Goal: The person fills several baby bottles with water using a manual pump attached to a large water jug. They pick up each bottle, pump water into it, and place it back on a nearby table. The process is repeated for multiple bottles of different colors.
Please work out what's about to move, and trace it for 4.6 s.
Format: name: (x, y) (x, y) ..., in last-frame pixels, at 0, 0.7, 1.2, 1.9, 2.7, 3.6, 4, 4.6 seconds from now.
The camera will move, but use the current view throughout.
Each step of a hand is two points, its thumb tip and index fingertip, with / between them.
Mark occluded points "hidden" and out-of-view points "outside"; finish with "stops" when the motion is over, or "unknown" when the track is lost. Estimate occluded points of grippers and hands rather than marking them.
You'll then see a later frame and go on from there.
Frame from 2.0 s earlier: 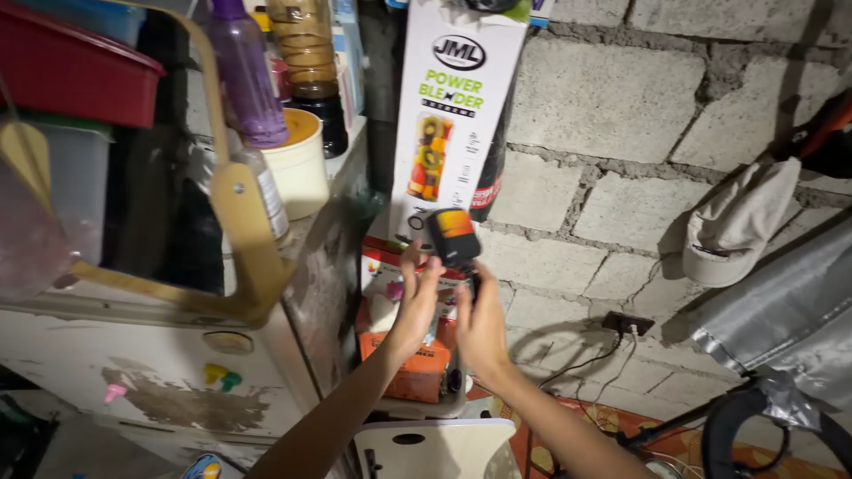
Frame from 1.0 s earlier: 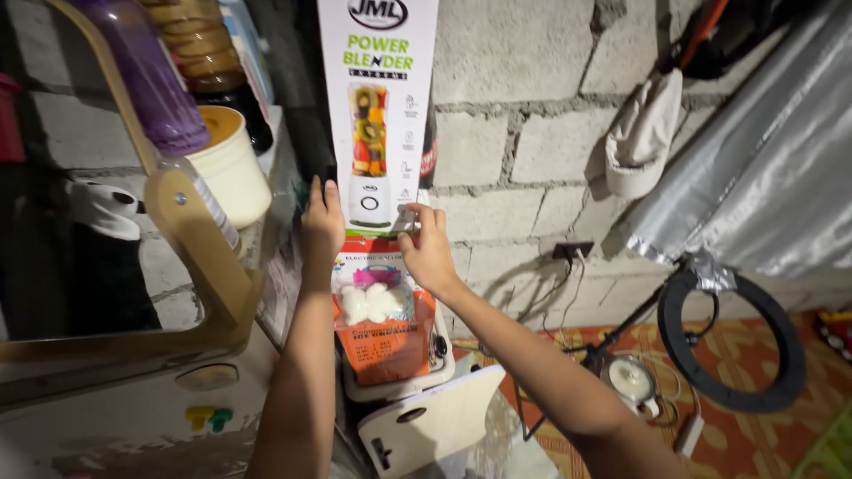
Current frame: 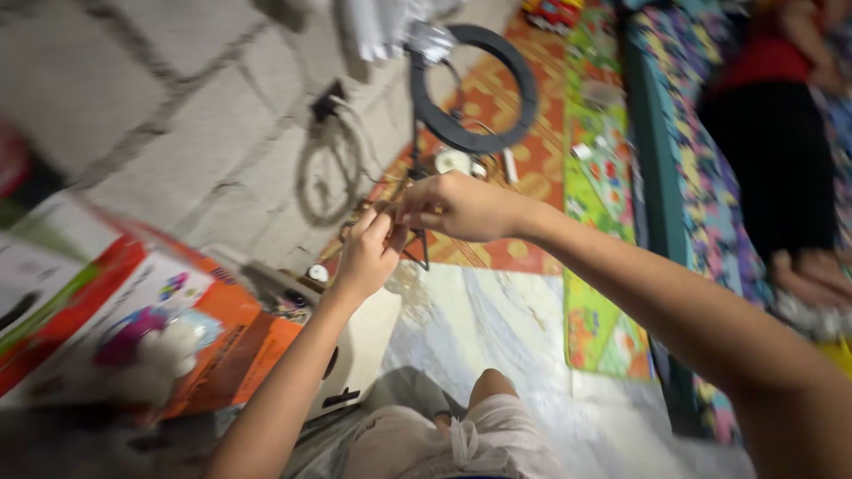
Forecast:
left hand: (403, 224)/(402, 213) (518, 247)/(504, 242) (529, 247)/(529, 245) outside outside outside outside outside
right hand: (406, 223)/(402, 220) (553, 244)/(555, 251) (575, 232)/(566, 239) outside outside outside outside outside

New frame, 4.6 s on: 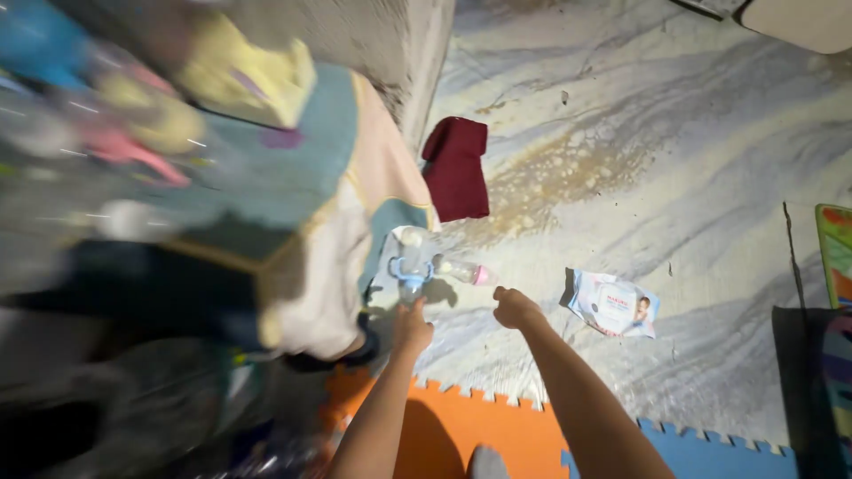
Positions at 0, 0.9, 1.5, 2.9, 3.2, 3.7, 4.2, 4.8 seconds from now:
tall baby bottle with blue handles: (411, 266) (445, 260) (71, 225) (55, 168) stops
baby bottle with pink collar, no handles: (461, 270) (489, 219) (182, 150) (121, 165) stops
left hand: (429, 323)/(423, 296) (456, 269)/(438, 237) (21, 217)/outside (79, 325)/outside outside outside/(114, 447) outside outside
right hand: (499, 309)/(496, 295) (491, 223)/(501, 200) (146, 153)/(148, 69) (48, 363)/outside outside (183, 440)/(175, 414) (286, 473)/(232, 422) (265, 471)/(176, 456)

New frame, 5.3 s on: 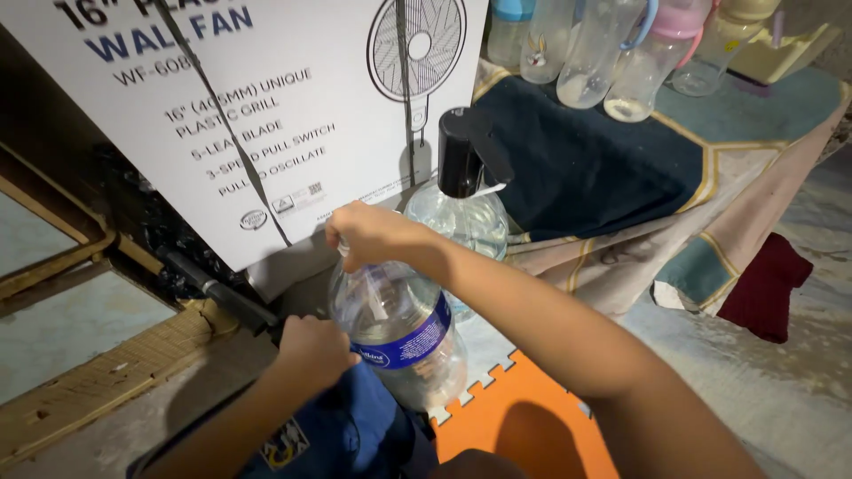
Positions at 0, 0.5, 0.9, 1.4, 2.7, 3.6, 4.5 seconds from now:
empty plastic water jug with blue label: (397, 333) (337, 279) (336, 249) stops
blue backpack: (313, 432) (313, 394) (323, 372) (290, 336) stops
small clear baby bottle (yellow set): (708, 60) (708, 60) (708, 60) hidden (580, 194) (498, 212) (495, 199)
yellow bottle top with clear cover: (748, 9) (748, 9) (748, 9) (748, 9) (621, 91) hidden hidden
left hand: (357, 361)/(332, 358) (418, 311)/(410, 305) (409, 287)/(417, 268) (623, 204)/(630, 195) (609, 196)/(634, 173) (499, 228)/(502, 184) (492, 213)/(504, 181)
right hand: (354, 267)/(334, 244) (348, 258)/(330, 237) (349, 249)/(316, 216) (680, 64)/(670, 21) (651, 133)/(662, 11) (492, 131)/(490, 59) (469, 142)/(465, 85)

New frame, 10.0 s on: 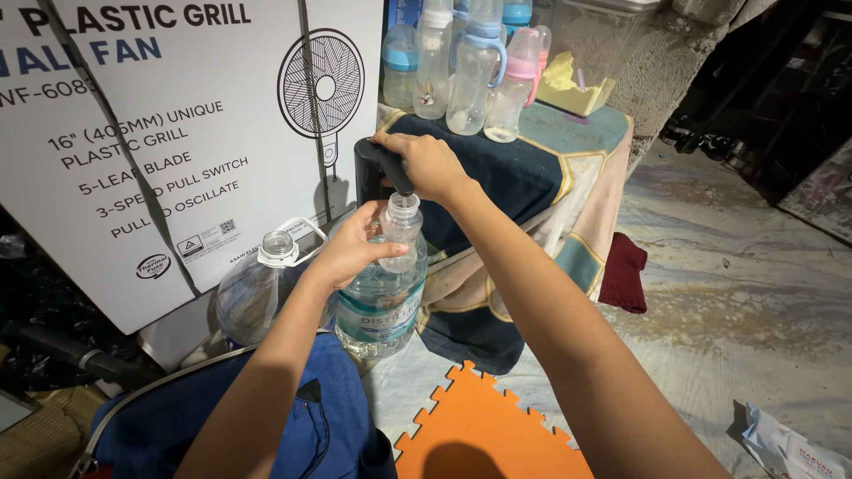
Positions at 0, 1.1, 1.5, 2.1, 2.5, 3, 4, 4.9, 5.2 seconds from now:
small clear baby bottle (yellow set): (401, 233) (416, 247) (562, 207) (653, 112) (634, 95) (639, 81) (568, 84) (576, 84) (576, 84)
yellow bottle top with clear cover: hidden hidden (596, 134) (694, 52) (652, 44) (665, 3) (583, 27) (591, 36) (593, 38)
left hand: (405, 250)/(400, 208) (413, 262)/(406, 220) (510, 223)/(503, 191) (596, 156)/(597, 118) (585, 134)/(583, 97) (565, 130)/(555, 115) (527, 136)/(504, 99) (512, 155)/(490, 126) (509, 156)/(497, 128)
right hand: (385, 183)/(373, 136) (418, 176)/(407, 139) (484, 157)/(485, 129) (603, 84)/(619, 70) (618, 46)/(604, 32) (572, 79)/(548, 66) (506, 82)/(537, 57) (496, 49)/(484, 37) (492, 96)/(478, 55)

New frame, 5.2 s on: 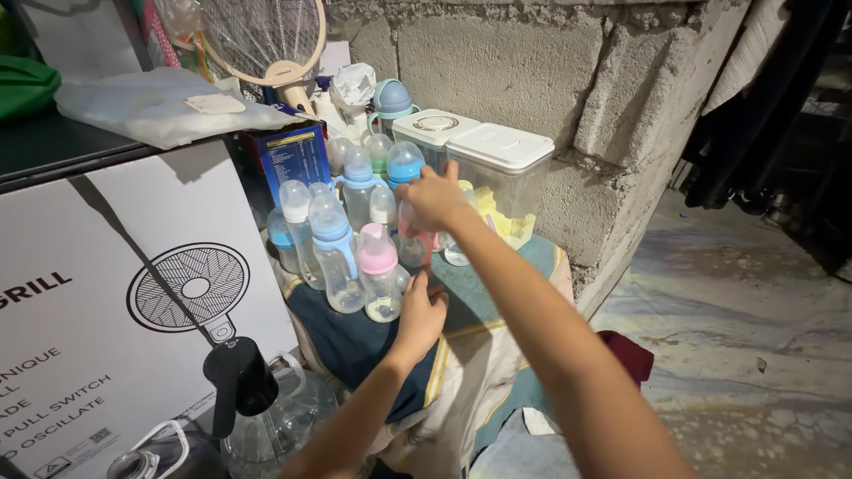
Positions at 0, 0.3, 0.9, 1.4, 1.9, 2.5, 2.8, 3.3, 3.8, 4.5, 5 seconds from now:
small baby bottle with pink handles: (414, 239) (417, 242) (328, 391) outside (259, 462) (236, 467) (230, 469) (235, 468) (243, 466) stops
pink bottle top with clear cover: (413, 210) (425, 200) (333, 341) (194, 452) (266, 382) hidden hidden hidden hidden hidden hidden
left hand: (439, 296)/(429, 265) (441, 295)/(421, 275) (373, 396)/(378, 353) (305, 441)/(341, 418) (310, 443)/(332, 400) (289, 446)/(316, 398) (284, 444)/(310, 397) (285, 445)/(311, 399) (290, 441)/(313, 399) (307, 451)/(307, 399) (316, 449)/(308, 396)
right hand: (413, 241)/(401, 200) (422, 224)/(431, 180) (374, 335)/(370, 269) (304, 397)/(303, 358) (318, 353)/(324, 319) (304, 360)/(299, 321) (299, 362)/(297, 324) (303, 362)/(298, 327) (314, 353)/(296, 323) (313, 355)/(296, 322) (326, 352)/(302, 321)

